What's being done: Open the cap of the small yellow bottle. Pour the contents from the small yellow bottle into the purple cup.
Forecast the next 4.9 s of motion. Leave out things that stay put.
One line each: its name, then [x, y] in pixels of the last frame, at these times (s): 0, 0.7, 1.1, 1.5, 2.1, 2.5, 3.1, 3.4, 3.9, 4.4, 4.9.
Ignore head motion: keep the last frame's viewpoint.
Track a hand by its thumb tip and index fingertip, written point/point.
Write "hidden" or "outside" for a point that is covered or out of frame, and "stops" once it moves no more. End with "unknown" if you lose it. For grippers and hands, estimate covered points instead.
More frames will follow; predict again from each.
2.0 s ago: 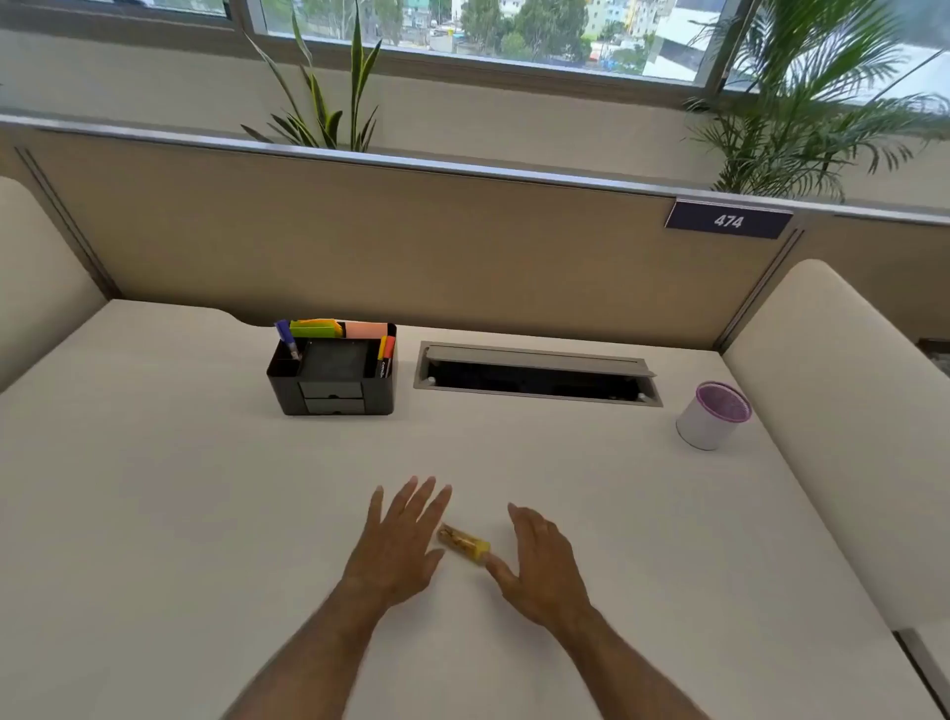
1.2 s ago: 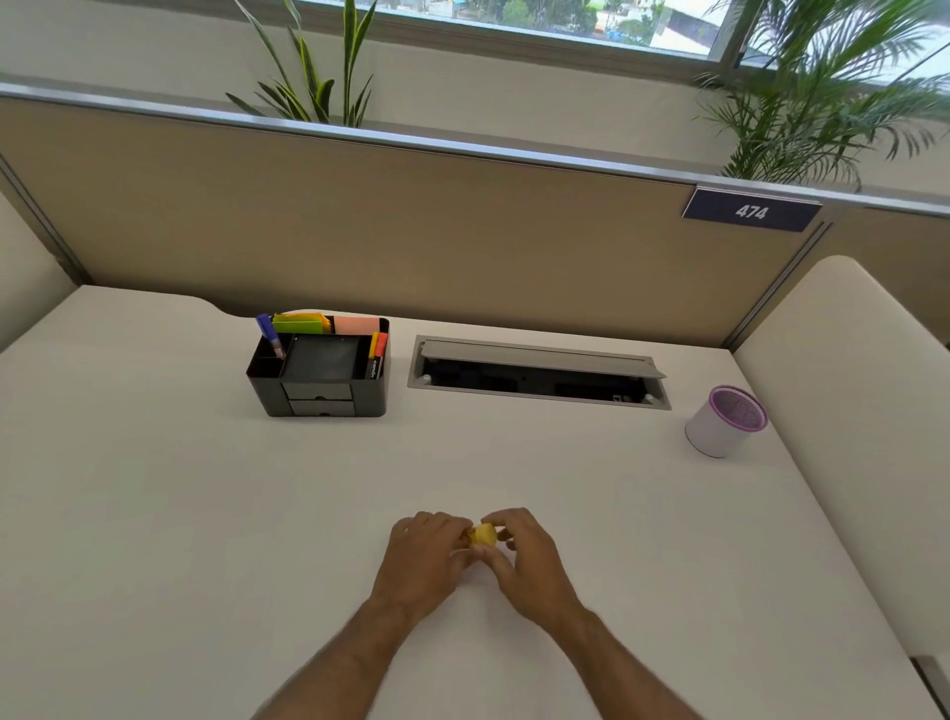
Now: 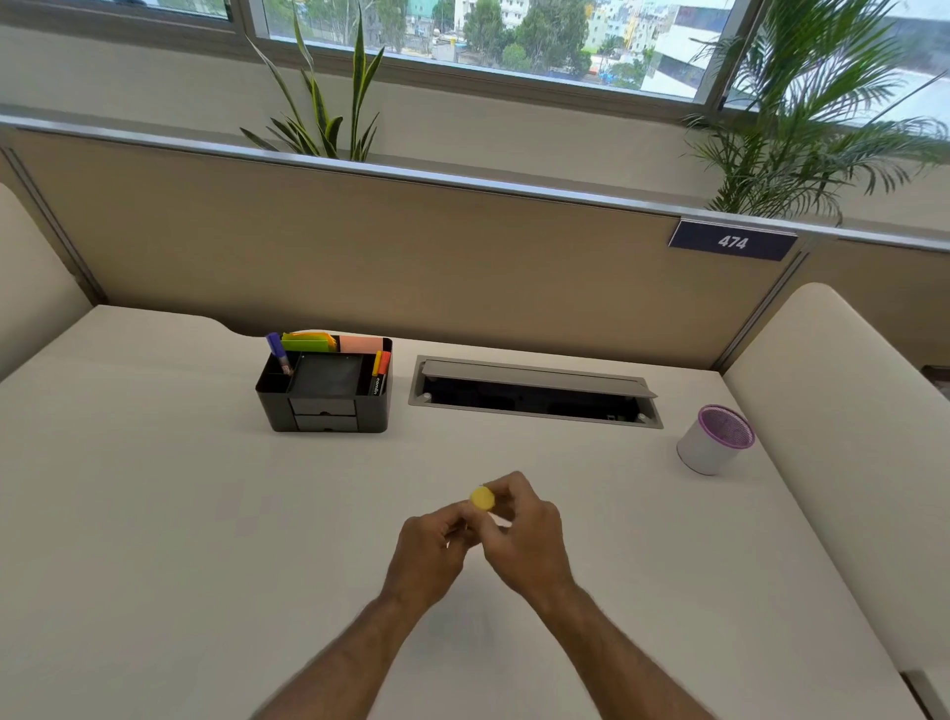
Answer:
small yellow bottle: hidden [454, 506] [459, 510] [512, 493] [669, 451] [755, 422] [736, 418] [734, 420] [738, 413] [742, 412] [746, 409]
yellow bottle cap: [482, 497] [488, 571] [484, 581] [489, 587] stops
left hand: [479, 527]/[490, 513] [465, 521]/[458, 496] [472, 524]/[464, 499] [529, 513]/[524, 487] [606, 485]/[581, 446] [631, 490]/[600, 454] [620, 507]/[593, 465] [623, 500]/[599, 445] [622, 501]/[597, 449] [621, 506]/[594, 460] [622, 506]/[594, 461]
right hand: [468, 507]/[483, 495] [480, 579]/[495, 572] [466, 587]/[488, 566] [500, 529]/[516, 496] [656, 463]/[674, 451] [747, 430]/[766, 422] [738, 419]/[772, 392] [735, 421]/[764, 394] [736, 418]/[763, 392] [747, 413]/[786, 389] [749, 408]/[778, 390]

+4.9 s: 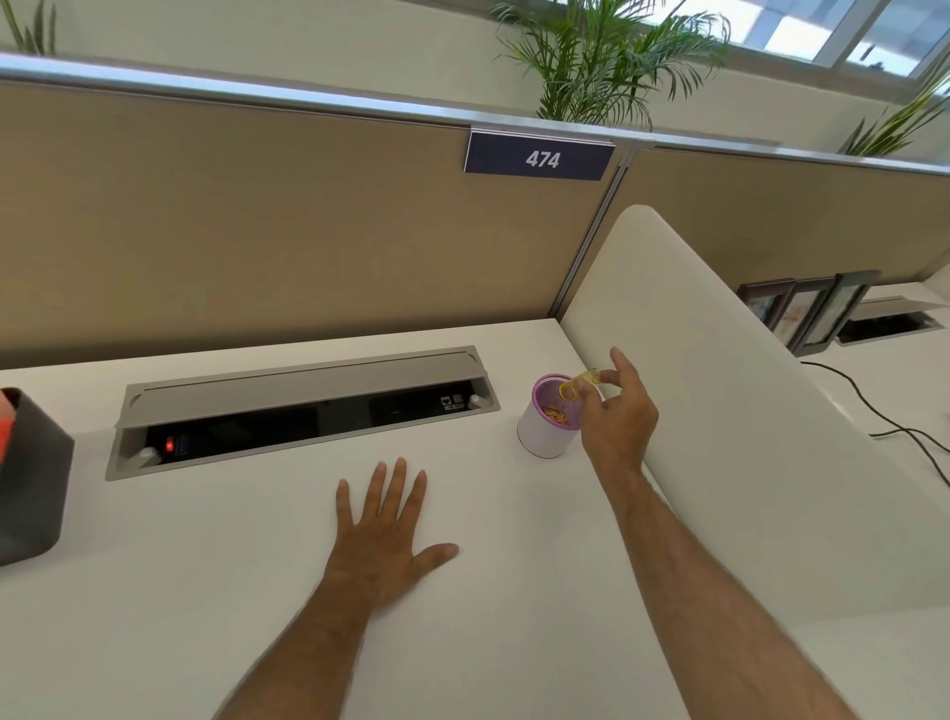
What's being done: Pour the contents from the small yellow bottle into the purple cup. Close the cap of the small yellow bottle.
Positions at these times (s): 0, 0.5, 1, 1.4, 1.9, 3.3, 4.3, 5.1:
small yellow bottle: [580, 384] [494, 410] [317, 535] [149, 652] [112, 697] [137, 712] [158, 692] [103, 701]
yellow bottle cap: outside outside outside outside outside [153, 680] [156, 685] [105, 681]
left hand: [453, 545]/[418, 482] [453, 473]/[405, 431] [343, 543]/[323, 514] [206, 654]/[174, 621] [173, 697]/[140, 663] [193, 695]/[171, 658] [203, 689]/[195, 661] [150, 686]/[128, 643]
right hand: [583, 381]/[612, 353] [518, 409]/[516, 408] [338, 559]/[313, 567] outside/[239, 710] outside [145, 716]/[106, 668] [156, 703]/[115, 685] [95, 711]/[59, 674]

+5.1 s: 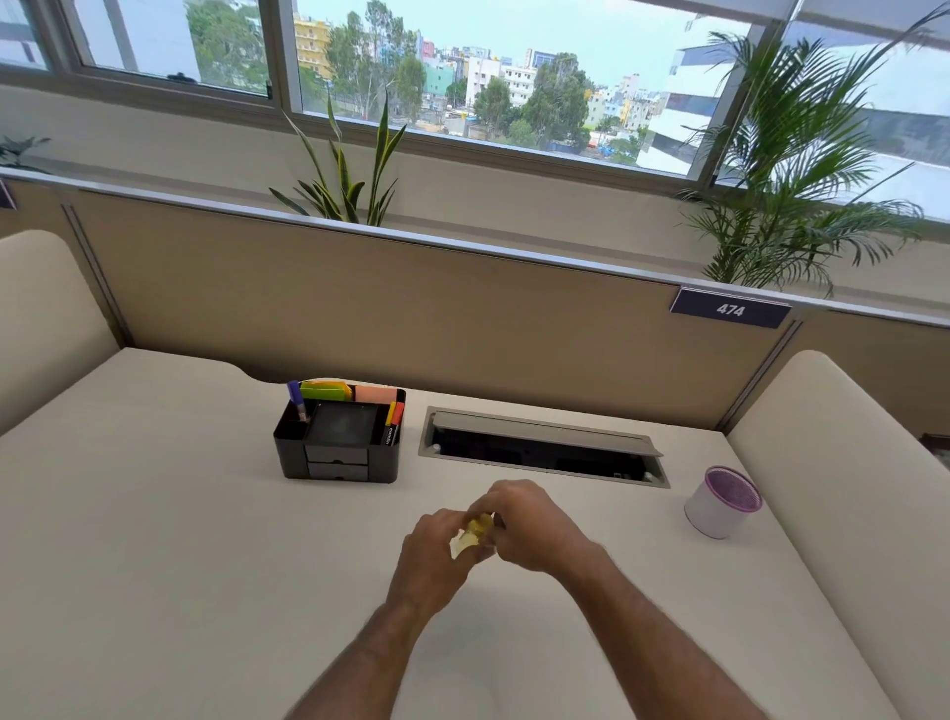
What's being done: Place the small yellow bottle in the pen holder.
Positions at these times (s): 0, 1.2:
small yellow bottle: [466, 542] [295, 410]
yellow bottle cap: [479, 526] [295, 403]
left hand: [490, 542]/[477, 519] [356, 529]/[331, 501]
right hand: [479, 534]/[465, 512] [298, 411]/[293, 405]

